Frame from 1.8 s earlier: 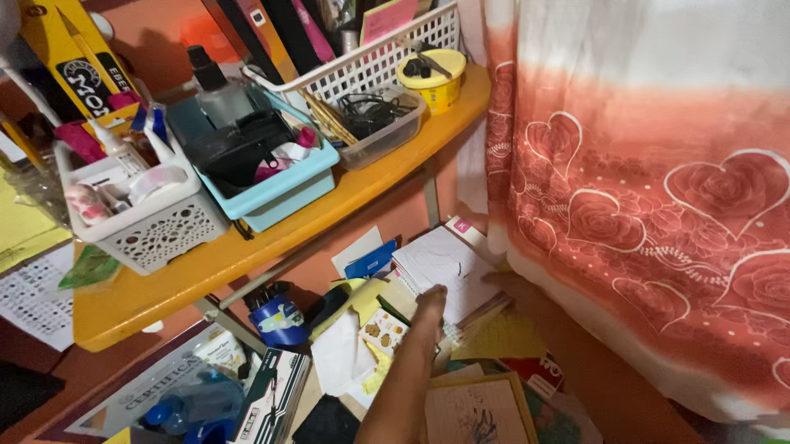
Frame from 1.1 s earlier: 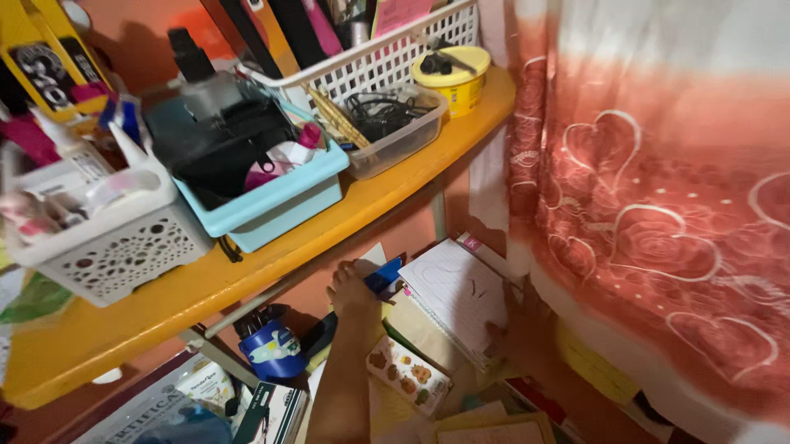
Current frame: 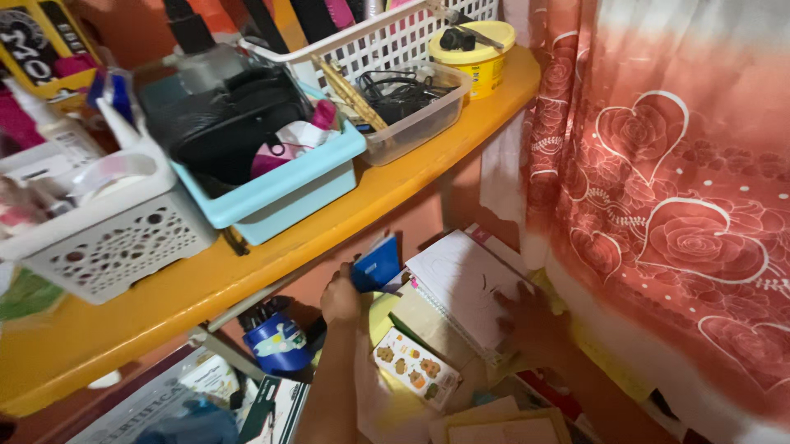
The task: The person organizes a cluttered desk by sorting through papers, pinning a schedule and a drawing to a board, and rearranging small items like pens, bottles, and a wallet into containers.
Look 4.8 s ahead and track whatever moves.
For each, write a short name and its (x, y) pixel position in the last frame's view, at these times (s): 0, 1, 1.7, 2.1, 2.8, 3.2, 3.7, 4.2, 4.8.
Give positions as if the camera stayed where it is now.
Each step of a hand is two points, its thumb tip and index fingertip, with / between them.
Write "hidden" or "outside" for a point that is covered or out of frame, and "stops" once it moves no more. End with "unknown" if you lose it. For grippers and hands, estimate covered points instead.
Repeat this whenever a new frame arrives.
blue steno notebook: (377, 264) (402, 324) (433, 442) outside (477, 342) (491, 300) (488, 283) (491, 301) (491, 307)
stack of white spiral notebooks: (467, 290) (545, 400) stops
black headband: (327, 330) (327, 330) (327, 330) (327, 330) (356, 316) (355, 311) (351, 310) (389, 322) (412, 359)
left hand: (361, 288)/(350, 266) (407, 385)/(404, 364) (404, 424)/(375, 388) (405, 429)/(378, 391) (360, 320)/(338, 308) (361, 320)/(346, 309) (368, 317)/(347, 315) (408, 353)/(406, 333) (460, 402)/(445, 371)
right hand: (510, 328)/(513, 305) (411, 330)/(404, 332) (522, 414)/(490, 403) (460, 390)/(438, 356) (492, 300)/(479, 272) (498, 259)/(480, 241) (491, 247)/(485, 237) (478, 279)/(469, 258) (525, 350)/(524, 307)

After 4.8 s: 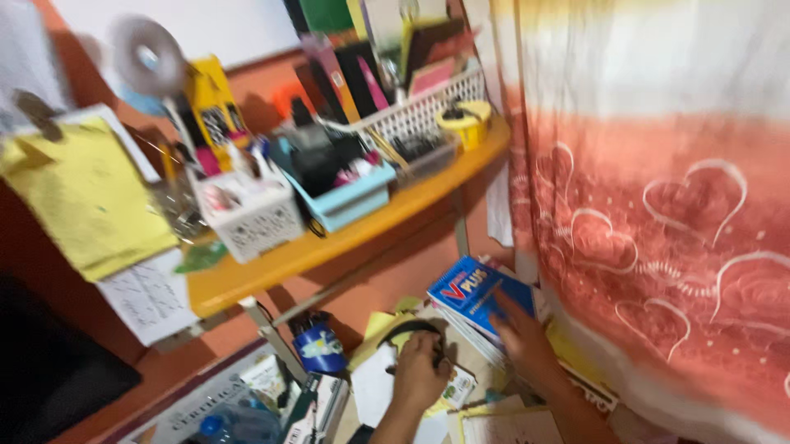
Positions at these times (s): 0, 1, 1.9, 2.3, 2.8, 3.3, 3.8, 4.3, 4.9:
black headband: (412, 331) hidden (395, 330) stops
orange and red patterned curtain: (654, 185) (703, 87) (646, 29) (634, 23) (616, 5) outside outside outside outside
left hand: (447, 362)/(437, 340) (546, 69)/(486, 56) (587, 69)/(577, 86) (599, 87)/(544, 76) (602, 113)/(592, 113) (586, 102)/(591, 118) (603, 116)/(593, 106) (568, 143)/(564, 145) (531, 162)/(531, 165)
right hand: (492, 321)/(493, 293) outside (608, 95)/(608, 86) (596, 111)/(595, 105) (620, 140)/(638, 111) (649, 106)/(601, 110) (635, 128)/(643, 110) (674, 62)/(679, 44) (718, 15)/outside

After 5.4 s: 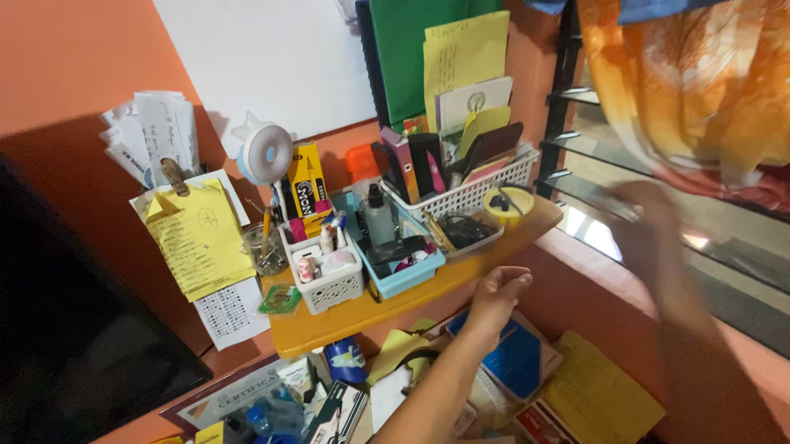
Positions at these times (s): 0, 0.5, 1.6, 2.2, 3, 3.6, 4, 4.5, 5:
bundle of striped pen boxes: (337, 414) (337, 414) (337, 414) (337, 414) (337, 414) (337, 414) (343, 381) (346, 386) (348, 404)
crumpled white paper: hidden hidden hidden hidden hidden (400, 370) (374, 371) outside outside
left hand: (527, 277)/(527, 274) (479, 300)/(482, 295) (475, 308)/(479, 304) (439, 317)/(435, 310) (395, 386)/(392, 373) (365, 403)/(360, 395) (343, 402)/(325, 393) (337, 398)/(328, 402) (345, 421)/(331, 427)
right hand: (595, 207)/(607, 192) (496, 184)/(506, 178) (550, 181)/(541, 182) (547, 245)/(544, 239) (457, 340)/(460, 320) (402, 370)/(406, 351) (368, 387)/(372, 367) (357, 395)/(367, 380) (358, 415)/(354, 406)

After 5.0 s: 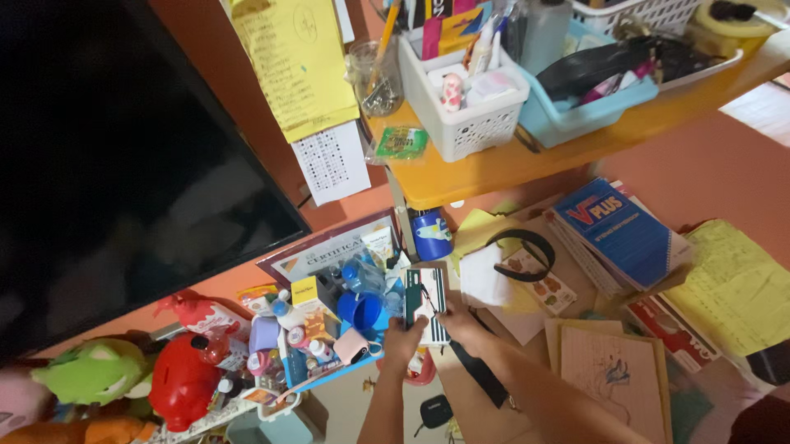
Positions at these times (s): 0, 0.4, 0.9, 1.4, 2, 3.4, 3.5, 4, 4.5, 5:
bundle of striped pen boxes: (426, 303) (430, 301) (449, 328) (524, 302) (665, 214) (533, 106) (544, 99) outside outside outside
light blue plastic bin: (588, 115) (588, 115) (588, 115) (588, 115) (588, 115) (588, 115) (588, 115) (588, 115) (588, 115) (572, 130)
left hand: (425, 319)/(407, 323) (431, 321)/(410, 315) (462, 333)/(428, 318) (533, 318)/(470, 284) (624, 265)/(529, 200) (525, 173)/(440, 105) (529, 170)/(442, 100) outside (510, 31)/(520, 12) (509, 33)/(517, 31)
right hand: (436, 315)/(430, 306) (444, 316)/(439, 301) (472, 341)/(465, 296) (556, 320)/(546, 257) (636, 243)/(669, 103) (547, 140)/(523, 24) (555, 134)/(527, 11) outside outside outside

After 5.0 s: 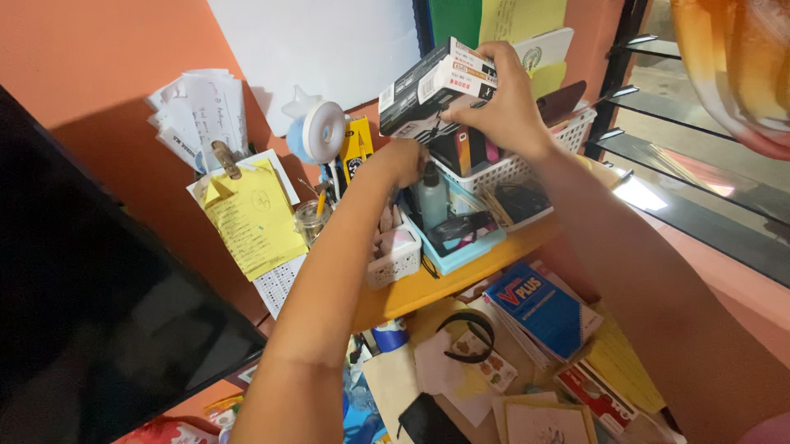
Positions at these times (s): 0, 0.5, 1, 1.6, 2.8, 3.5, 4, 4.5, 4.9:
bundle of striped pen boxes: (437, 92) (434, 88) (425, 95) (405, 119) (402, 133) (406, 146) (391, 144) (402, 145) (402, 145)
light blue plastic bin: (463, 247) (463, 249) (466, 247) (482, 275) (466, 259) stops
left hand: (418, 171)/(424, 167) (418, 162)/(420, 158) (410, 172)/(418, 162) (416, 207)/(412, 195) (409, 193)/(403, 183) (387, 142)/(378, 106) (398, 177)/(398, 168) (406, 192)/(414, 182) (407, 213)/(412, 186)
right hand: (446, 114)/(477, 55) (448, 112)/(478, 56) (441, 118)/(462, 56) (422, 140)/(418, 82) (431, 155)/(385, 105) (429, 161)/(387, 116) (431, 176)/(393, 127) (437, 187)/(431, 184) (440, 205)/(447, 197)

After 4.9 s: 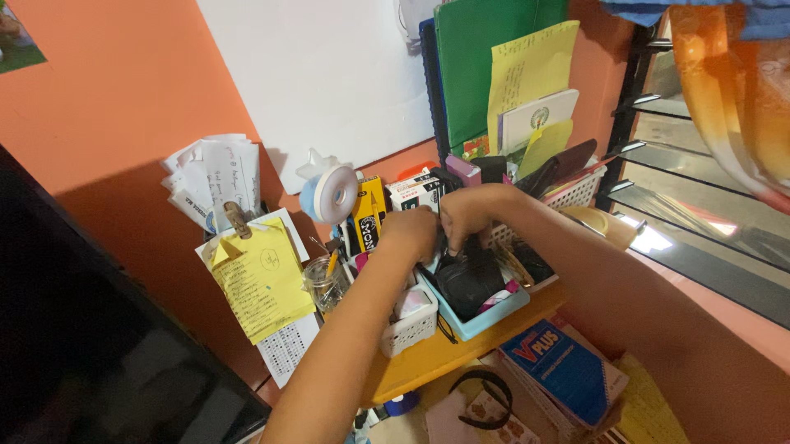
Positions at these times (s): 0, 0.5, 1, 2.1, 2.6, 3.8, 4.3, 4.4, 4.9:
glass perfume bottle: hidden (462, 221) (445, 204) (336, 287) (340, 288) (346, 290) stops
clear spray bottle with black cap: (474, 265) (474, 265) (474, 265) (474, 265) (474, 265) hidden (484, 249) (479, 253) (416, 280)
left hand: (421, 261)/(425, 233) (437, 253)/(438, 228) (451, 218)/(437, 200) (355, 340)/(346, 321) (368, 367)/(352, 356) (346, 306)/(325, 294) (346, 304)/(321, 284) (347, 305)/(321, 285) (369, 353)/(359, 340)
right hand: (456, 254)/(463, 244) (469, 211)/(474, 206) (439, 194)/(444, 171) (343, 297)/(333, 267) (352, 296)/(341, 268) (452, 224)/(449, 215) (481, 235)/(475, 218) (476, 217)/(474, 206) (423, 175)/(406, 151)

